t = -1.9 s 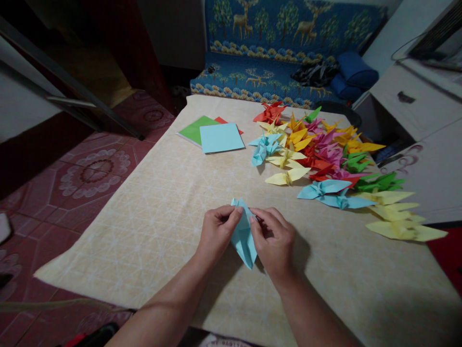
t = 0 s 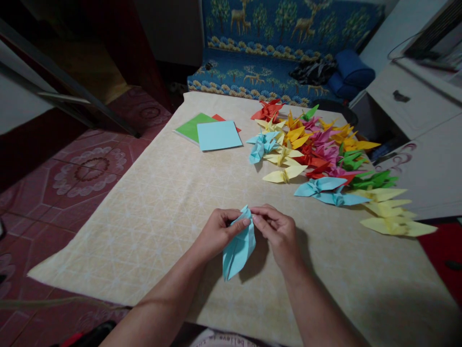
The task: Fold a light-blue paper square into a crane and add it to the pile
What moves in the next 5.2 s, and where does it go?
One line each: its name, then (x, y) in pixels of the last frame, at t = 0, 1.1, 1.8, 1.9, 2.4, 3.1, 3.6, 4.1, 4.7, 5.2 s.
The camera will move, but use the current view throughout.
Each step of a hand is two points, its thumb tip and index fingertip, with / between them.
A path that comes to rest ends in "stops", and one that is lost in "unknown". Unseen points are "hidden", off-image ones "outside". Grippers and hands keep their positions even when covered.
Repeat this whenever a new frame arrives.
partly folded light-blue paper crane: (239, 244) (238, 246) (239, 246) (238, 245) (239, 244) (242, 245) (240, 243) (243, 250) (248, 232) (241, 212)
left hand: (255, 221)/(249, 234) (253, 225)/(243, 236) (245, 210)/(238, 233) (245, 210)/(238, 233) (243, 209)/(240, 230) (250, 211)/(247, 231) (250, 211)/(243, 231) (255, 221)/(237, 238) (246, 209)/(249, 222) (238, 201)/(239, 197)
right hand: (253, 217)/(249, 212) (252, 214)/(251, 219) (253, 211)/(251, 219) (252, 212)/(250, 218) (252, 216)/(249, 215) (254, 212)/(252, 217) (252, 212)/(251, 217) (257, 210)/(257, 223) (260, 209)/(254, 206) (247, 216)/(253, 205)

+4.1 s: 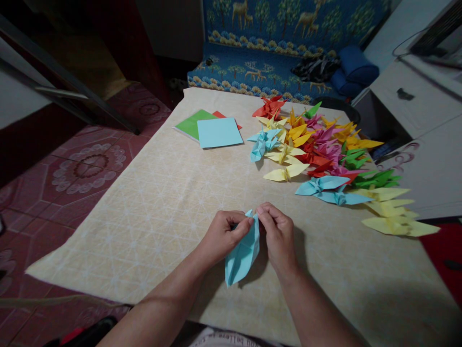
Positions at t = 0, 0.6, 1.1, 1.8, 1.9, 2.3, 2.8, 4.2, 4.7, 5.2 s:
partly folded light-blue paper crane: (243, 249) (248, 231) (242, 211) (242, 231) (242, 232) stops
left hand: (256, 220)/(237, 237) (247, 208)/(250, 221) (239, 200)/(239, 195) (236, 223)/(242, 218) (238, 222)/(243, 218) (242, 221)/(245, 222) (241, 223)/(246, 226) (233, 236)/(244, 235) (237, 237)/(238, 240) (236, 237)/(235, 240)
right hand: (258, 209)/(258, 222) (261, 208)/(255, 205) (248, 215)/(253, 204) (253, 222)/(247, 219) (252, 224)/(247, 220) (254, 226)/(248, 224) (262, 227)/(256, 230) (260, 242)/(258, 240) (257, 236)/(258, 238) (257, 236)/(259, 236)

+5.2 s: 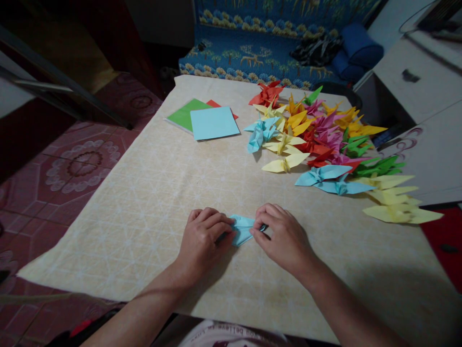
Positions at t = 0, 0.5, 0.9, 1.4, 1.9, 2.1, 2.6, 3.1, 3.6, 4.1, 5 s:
partly folded light-blue paper crane: (241, 229) (241, 228) (240, 228) (242, 230) (240, 230) (239, 234) (242, 181) (247, 190) (245, 193) (242, 196) (240, 193)
left hand: (234, 231)/(233, 235) (234, 231)/(231, 236) (235, 231)/(232, 236) (234, 232)/(232, 235) (233, 231)/(232, 233) (231, 229)/(229, 220) (234, 176)/(237, 174) (243, 181)/(244, 183) (241, 181)/(242, 185) (240, 185)/(239, 183) (248, 188)/(247, 193)
right hand: (256, 229)/(257, 230) (258, 229)/(260, 230) (260, 227)/(260, 230) (273, 221)/(271, 224) (255, 218)/(254, 221) (252, 227)/(252, 233) (250, 185)/(253, 194) (260, 183)/(254, 187) (256, 186)/(251, 192) (251, 188)/(249, 191) (249, 192)/(248, 194)

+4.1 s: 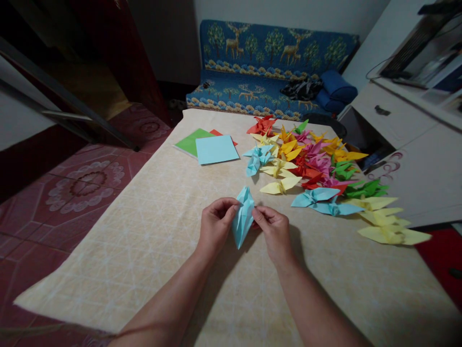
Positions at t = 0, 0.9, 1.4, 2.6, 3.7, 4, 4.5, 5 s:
partly folded light-blue paper crane: (243, 217) (240, 214) (241, 215) (239, 219) (240, 220) (241, 221) (241, 225) (242, 227)
left hand: (240, 207)/(239, 205) (248, 210)/(247, 214) (248, 211)/(247, 212) (248, 213)/(242, 215) (247, 214)/(241, 208) (249, 215)/(239, 202) (248, 212)/(244, 206) (248, 212)/(250, 209)
right hand: (251, 210)/(248, 212) (248, 213)/(248, 216) (249, 214)/(249, 220) (246, 219)/(246, 219) (250, 214)/(249, 217) (250, 214)/(250, 218) (250, 216)/(250, 220) (253, 213)/(252, 222)

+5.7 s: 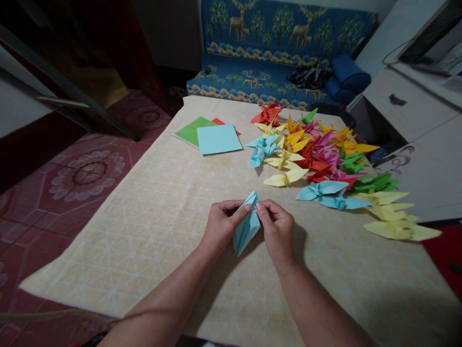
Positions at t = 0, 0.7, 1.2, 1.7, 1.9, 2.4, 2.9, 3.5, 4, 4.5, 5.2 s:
partly folded light-blue paper crane: (247, 223) (238, 219) (237, 220) (240, 220) (241, 221) (236, 209) (250, 208) (252, 213) (251, 214) (250, 217) (249, 221)
left hand: (256, 206)/(254, 203) (243, 195)/(239, 198) (240, 195)/(232, 197) (240, 195)/(235, 197) (245, 196)/(237, 197) (228, 189)/(224, 191) (237, 197)/(228, 195) (245, 207)/(243, 205) (243, 209)/(250, 209) stops
right hand: (257, 205)/(255, 212) (248, 211)/(250, 213) (248, 214)/(243, 216) (244, 210)/(248, 209) (244, 209)/(247, 211) (243, 211)/(247, 208) (267, 201)/(268, 201) (265, 205)/(263, 206) (257, 210)/(255, 208) (257, 209)/(255, 212) (254, 209)/(250, 212)

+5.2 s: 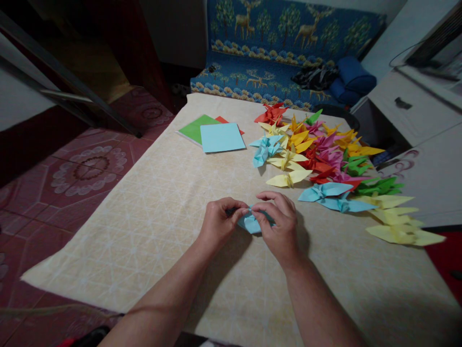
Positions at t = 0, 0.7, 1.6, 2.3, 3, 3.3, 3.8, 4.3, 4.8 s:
partly folded light-blue paper crane: (251, 221) (251, 220) (251, 226) (248, 212) (253, 213) (254, 215) (253, 212) (255, 212) (255, 215)
left hand: (249, 209)/(251, 210) (246, 209)/(247, 211) (247, 205)/(246, 208) (252, 207)/(242, 192) (261, 217)/(251, 204) (263, 220)/(252, 206) (262, 214)/(251, 198) (254, 203)/(252, 204) (246, 198)/(249, 194)
right hand: (257, 209)/(253, 211) (258, 208)/(259, 204) (255, 213)/(255, 213) (255, 210)/(260, 210) (265, 207)/(261, 212) (262, 208)/(261, 213) (260, 207)/(262, 217) (262, 205)/(265, 214) (265, 206)/(268, 216)

